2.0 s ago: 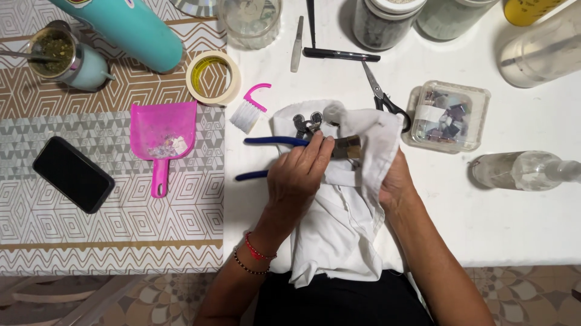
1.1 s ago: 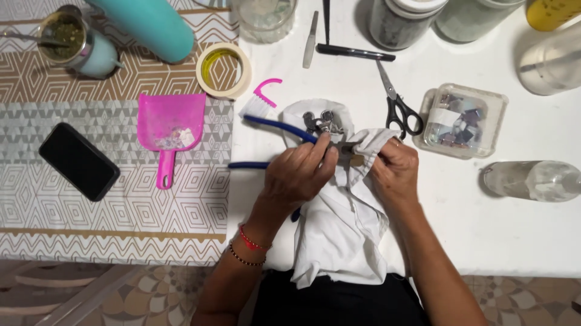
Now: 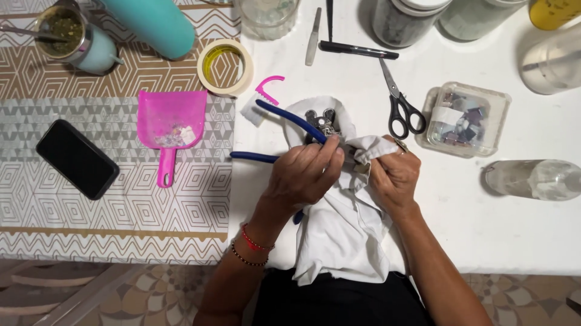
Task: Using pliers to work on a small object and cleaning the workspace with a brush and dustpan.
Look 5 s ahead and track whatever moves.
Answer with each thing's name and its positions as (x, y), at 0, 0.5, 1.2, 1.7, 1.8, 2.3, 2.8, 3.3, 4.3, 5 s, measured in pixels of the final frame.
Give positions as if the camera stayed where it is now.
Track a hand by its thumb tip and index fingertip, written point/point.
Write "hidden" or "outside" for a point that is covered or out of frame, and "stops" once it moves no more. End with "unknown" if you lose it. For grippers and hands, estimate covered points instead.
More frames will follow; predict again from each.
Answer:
blue-handled flat-jaw pliers: (325, 143) (328, 142) (327, 140) (333, 144) (335, 146) (335, 144) (346, 127) (353, 150) (390, 171) (365, 133)
white cloth: (340, 205) (345, 204) (345, 205) (345, 206) (346, 206) (347, 201) (358, 204) (344, 206) (350, 204) (347, 216)
left hand: (338, 161)/(342, 153) (339, 159)/(342, 153) (339, 154)/(339, 150) (340, 156)/(347, 147) (341, 156)/(348, 148) (340, 151)/(347, 144) (352, 136)/(348, 97) (360, 164)/(350, 125) (388, 196)/(378, 173) (367, 160)/(365, 132)
right hand: (366, 152)/(366, 162) (376, 143)/(366, 133) (362, 147)/(364, 161) (369, 147)/(367, 154) (376, 145)/(371, 154) (405, 127)/(400, 134) (392, 119)/(381, 107) (364, 138)/(375, 133) (399, 131)/(386, 124) (377, 136)/(373, 149)

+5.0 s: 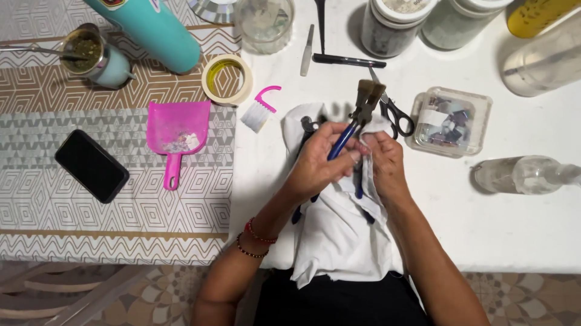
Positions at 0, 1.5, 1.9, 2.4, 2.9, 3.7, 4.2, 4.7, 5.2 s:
blue-handled flat-jaw pliers: (353, 129) (366, 120) (342, 111) (356, 118) (309, 54) (317, 36) stops
blue and yellow handled tile nippers: (319, 152) (319, 152) (319, 152) (319, 152) (319, 152) (319, 152) (319, 152) (319, 152) (335, 158)
white cloth: (341, 210) (348, 209) (346, 203) (345, 204) (342, 200) (346, 193) (349, 195) (343, 191) (344, 197)
left hand: (355, 154)/(354, 128) (357, 164)/(349, 147) (340, 161)/(332, 158) (346, 165)/(338, 154) (318, 107)/(308, 103) (325, 73)/(321, 61) (337, 168)/(332, 161) (383, 226)/(389, 221) (325, 162)/(316, 157)
right hand: (366, 133)/(363, 146) (374, 128)/(366, 137) (340, 147)/(343, 136) (353, 141)/(364, 134) (341, 147)/(354, 146) (394, 132)/(386, 125) (392, 128)/(377, 123) (389, 125)/(378, 120) (384, 125)/(376, 131)

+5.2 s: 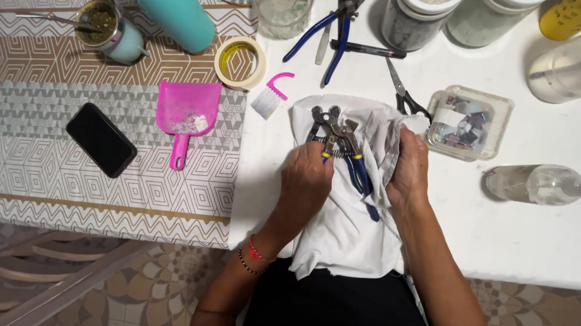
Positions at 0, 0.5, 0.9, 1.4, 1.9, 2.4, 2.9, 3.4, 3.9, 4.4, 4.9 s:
blue and yellow handled tile nippers: (341, 154) (276, 140) (320, 142) (322, 141) (315, 141) (315, 139) (314, 134) (306, 128) (311, 130) (311, 132) (316, 132)
white cloth: (347, 195) (352, 193) (347, 193) (342, 195) (334, 193) (336, 194) (336, 192) (335, 189) (336, 192) stops
left hand: (331, 158)/(323, 151) (261, 157)/(268, 141) (324, 156)/(332, 143) (322, 162)/(331, 148) (315, 166)/(317, 161) (317, 164)/(322, 151) (313, 162)/(320, 145) (312, 152)/(317, 138) (319, 150)/(323, 139) (320, 151)/(324, 140) (326, 154)/(328, 142)
right hand: (395, 126)/(386, 131) (399, 124)/(385, 123) (394, 123)/(380, 121) (352, 137)/(359, 123) (355, 143)/(359, 128) (356, 143)/(357, 134) (372, 137)/(365, 143) (356, 149)/(350, 148) (357, 140)/(351, 138) (342, 146)/(350, 136) (356, 137)/(355, 145)

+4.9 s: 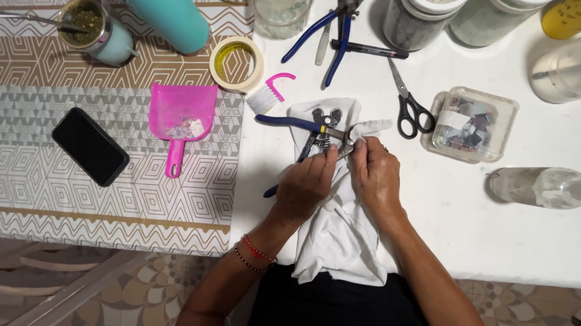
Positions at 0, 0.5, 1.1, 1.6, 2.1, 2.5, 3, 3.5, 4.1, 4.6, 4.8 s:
blue and yellow handled tile nippers: (321, 140) (353, 142) (327, 134) (321, 136) (311, 128) (331, 150) (340, 145) (328, 145) (330, 146) (325, 167) (338, 165)
left hand: (330, 161)/(332, 149) (355, 205)/(333, 189) (326, 154)/(294, 94) (330, 155)/(287, 101) (314, 154)/(271, 102) (343, 175)/(313, 123) (333, 165)/(340, 121) (315, 156)/(319, 119) (315, 146)/(323, 113) (277, 121)/(311, 140) (324, 139)/(330, 135)
right hand: (360, 142)/(358, 150) (384, 139)/(366, 142) (378, 139)/(366, 140) (337, 163)/(336, 139) (374, 148)/(372, 127) (354, 146)/(346, 144) (358, 152)/(359, 146) (377, 138)/(376, 140) (364, 149)/(365, 149) (358, 163)/(364, 148) (363, 158)/(370, 144)

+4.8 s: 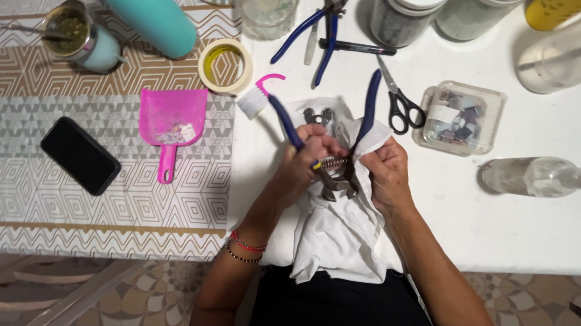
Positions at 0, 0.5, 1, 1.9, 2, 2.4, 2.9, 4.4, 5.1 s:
blue and yellow handled tile nippers: (332, 162) (328, 147) (311, 178) (306, 189) (312, 167) (324, 125) (349, 140) (326, 127) (332, 130)
white cloth: (340, 206) (345, 201) (340, 208) (347, 195) (345, 198) (340, 197) (340, 204) (338, 204) (343, 199)
left hand: (317, 137)/(323, 133) (323, 156)/(317, 136) (304, 182)/(317, 175) (302, 191)/(304, 195) (304, 172)/(310, 169) (314, 139)/(321, 127) (327, 146)/(344, 140) (312, 140)/(322, 126) (316, 140)/(329, 125)
right hand: (357, 154)/(363, 140) (369, 137)/(367, 132) (368, 136)/(360, 146) (398, 113)/(382, 117) (388, 116)/(359, 121) (374, 143)/(360, 144) (355, 150)/(351, 151) (341, 154)/(340, 140) (358, 149)/(354, 149)

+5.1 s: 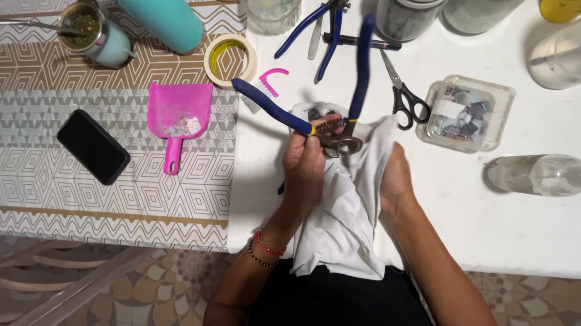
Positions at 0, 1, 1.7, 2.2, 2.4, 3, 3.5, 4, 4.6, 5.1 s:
blue and yellow handled tile nippers: (331, 125) (316, 136) (326, 152) (331, 146) (322, 143) (326, 152) (343, 162) (269, 164) (344, 11) (346, 22)
white cloth: (343, 195) (340, 199) (339, 205) (338, 202) (335, 202) (343, 201) (347, 207) (354, 185) (353, 187) (350, 192)
left hand: (315, 135)/(328, 120) (316, 144)/(314, 99) (325, 140)/(349, 117) (332, 146)/(357, 113) (322, 146)/(345, 109) (324, 161)/(351, 113) (335, 201)/(350, 139) (282, 181)/(293, 101) (365, 14)/outside (375, 13)/outside
right hand: (359, 145)/(355, 145) (360, 148)/(357, 150) (337, 165)/(337, 151) (350, 148)/(347, 157) (337, 158)/(339, 153) (384, 142)/(371, 148) (364, 134)/(362, 131) (382, 122)/(378, 122) (388, 128)/(381, 128) (395, 129)/(386, 129)

